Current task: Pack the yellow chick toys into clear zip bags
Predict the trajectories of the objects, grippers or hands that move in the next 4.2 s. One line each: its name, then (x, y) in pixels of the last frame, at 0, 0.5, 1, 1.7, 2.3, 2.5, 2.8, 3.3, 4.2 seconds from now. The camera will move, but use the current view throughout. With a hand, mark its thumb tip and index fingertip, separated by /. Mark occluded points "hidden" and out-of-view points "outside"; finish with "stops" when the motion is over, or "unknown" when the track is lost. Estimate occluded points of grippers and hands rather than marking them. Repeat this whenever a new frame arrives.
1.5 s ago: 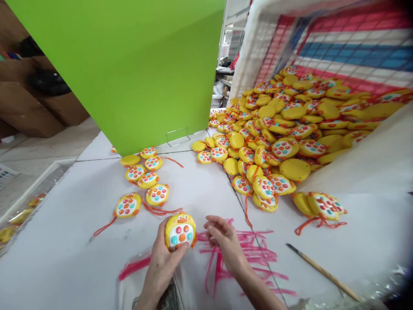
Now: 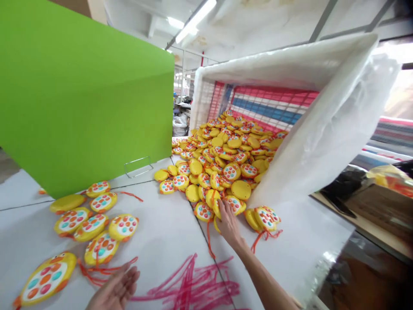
yellow chick toy: (219, 207) (157, 264) (150, 299) outside (136, 301) (95, 259) outside stops
bunch of pink plastic strips: (190, 286) (190, 286) (190, 286) (190, 286) (190, 286) (190, 286) outside (189, 306) outside
left hand: (126, 271)/(128, 265) (167, 269)/(160, 247) (140, 299)/(142, 277) outside/(138, 291) outside/(122, 283) (96, 281)/(101, 273) outside/(143, 293) outside/(174, 268) outside/(212, 308)
right hand: (220, 216)/(219, 200) (174, 270)/(167, 253) (162, 286)/(157, 278) (149, 304)/(151, 301) (158, 290)/(157, 279) (178, 269)/(172, 257) (180, 273)/(169, 271) (200, 296)/(188, 283) outside

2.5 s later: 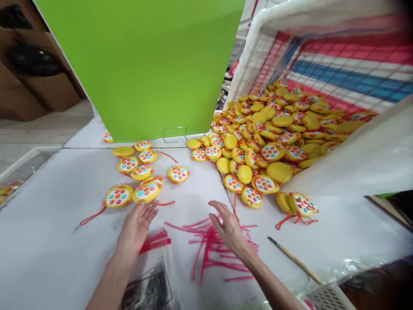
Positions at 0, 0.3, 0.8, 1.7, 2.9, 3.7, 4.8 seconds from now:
yellow chick toy: (146, 192) (135, 222) stops
bunch of pink plastic strips: (214, 245) (217, 245) (219, 241) (236, 263) (214, 309) (234, 309) (182, 288)
left hand: (151, 204)/(153, 201) (179, 233)/(181, 223) (212, 245)/(203, 215) (228, 267)/(233, 251) (197, 282)/(204, 274) (203, 276)/(200, 283) (179, 232)/(170, 240)
right hand: (211, 215)/(206, 206) (210, 220)/(201, 216) (226, 240)/(215, 228) (235, 267)/(229, 255) (198, 289)/(214, 297) (233, 265)/(242, 287) (178, 254)/(177, 257)

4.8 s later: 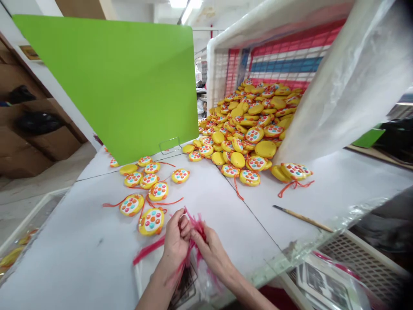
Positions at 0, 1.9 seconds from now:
bunch of pink plastic strips: (196, 236) (203, 254)
left hand: (187, 207)/(182, 218) (161, 244)/(164, 248)
right hand: (192, 228)/(192, 234) (195, 223)/(205, 238)

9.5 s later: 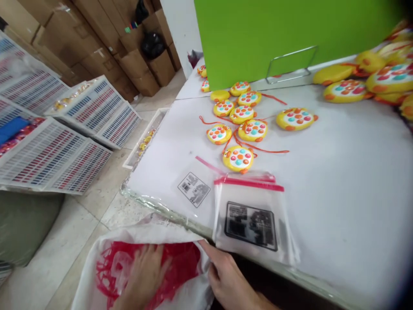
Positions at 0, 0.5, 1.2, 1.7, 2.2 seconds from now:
white sack of pink strips: (145, 269) (149, 276) (148, 264) (170, 252) (158, 249)
clear zip bag with printed label: (194, 188) (194, 188) (195, 182) (187, 187) (239, 214)
left hand: (169, 266)/(170, 252) (162, 274)/(165, 265) (189, 178)/(185, 167) (184, 180)/(181, 185) (229, 202)/(214, 184)
right hand: (213, 268)/(191, 236) (216, 271)/(192, 240) (214, 282)/(186, 256) (212, 277)/(191, 266) (215, 282)/(197, 268)

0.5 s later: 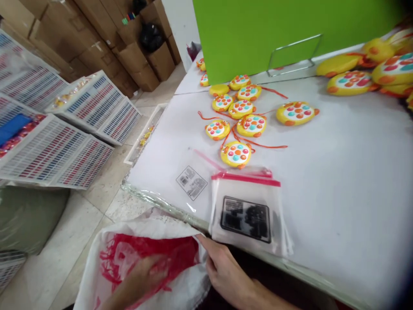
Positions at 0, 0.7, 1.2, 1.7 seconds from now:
white sack of pink strips: (147, 265) (145, 254) (167, 244) (155, 241)
clear zip bag with printed label: (192, 182) (193, 177) (183, 182) (235, 209)
left hand: (160, 264)/(164, 256) (186, 173)/(182, 163) (178, 175)/(176, 180) (223, 197)/(210, 179)
right hand: (210, 261)/(188, 233) (208, 272)/(181, 247) (206, 267)/(187, 256) (209, 271)/(193, 258)

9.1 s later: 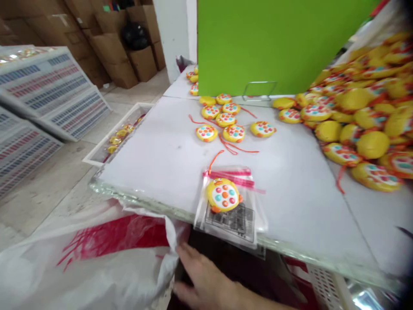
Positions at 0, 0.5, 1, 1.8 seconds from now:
yellow chick toy: (223, 195) (223, 195) (222, 189) (262, 139)
clear zip bag with printed label: (230, 214) (230, 214) (230, 214) (233, 202)
stack of clear zip bags: (231, 217) (231, 217) (231, 217) (233, 205)
right hand: (178, 289)/(166, 264) (285, 239)/(271, 211) (226, 208)/(217, 184) (263, 207)/(270, 181)

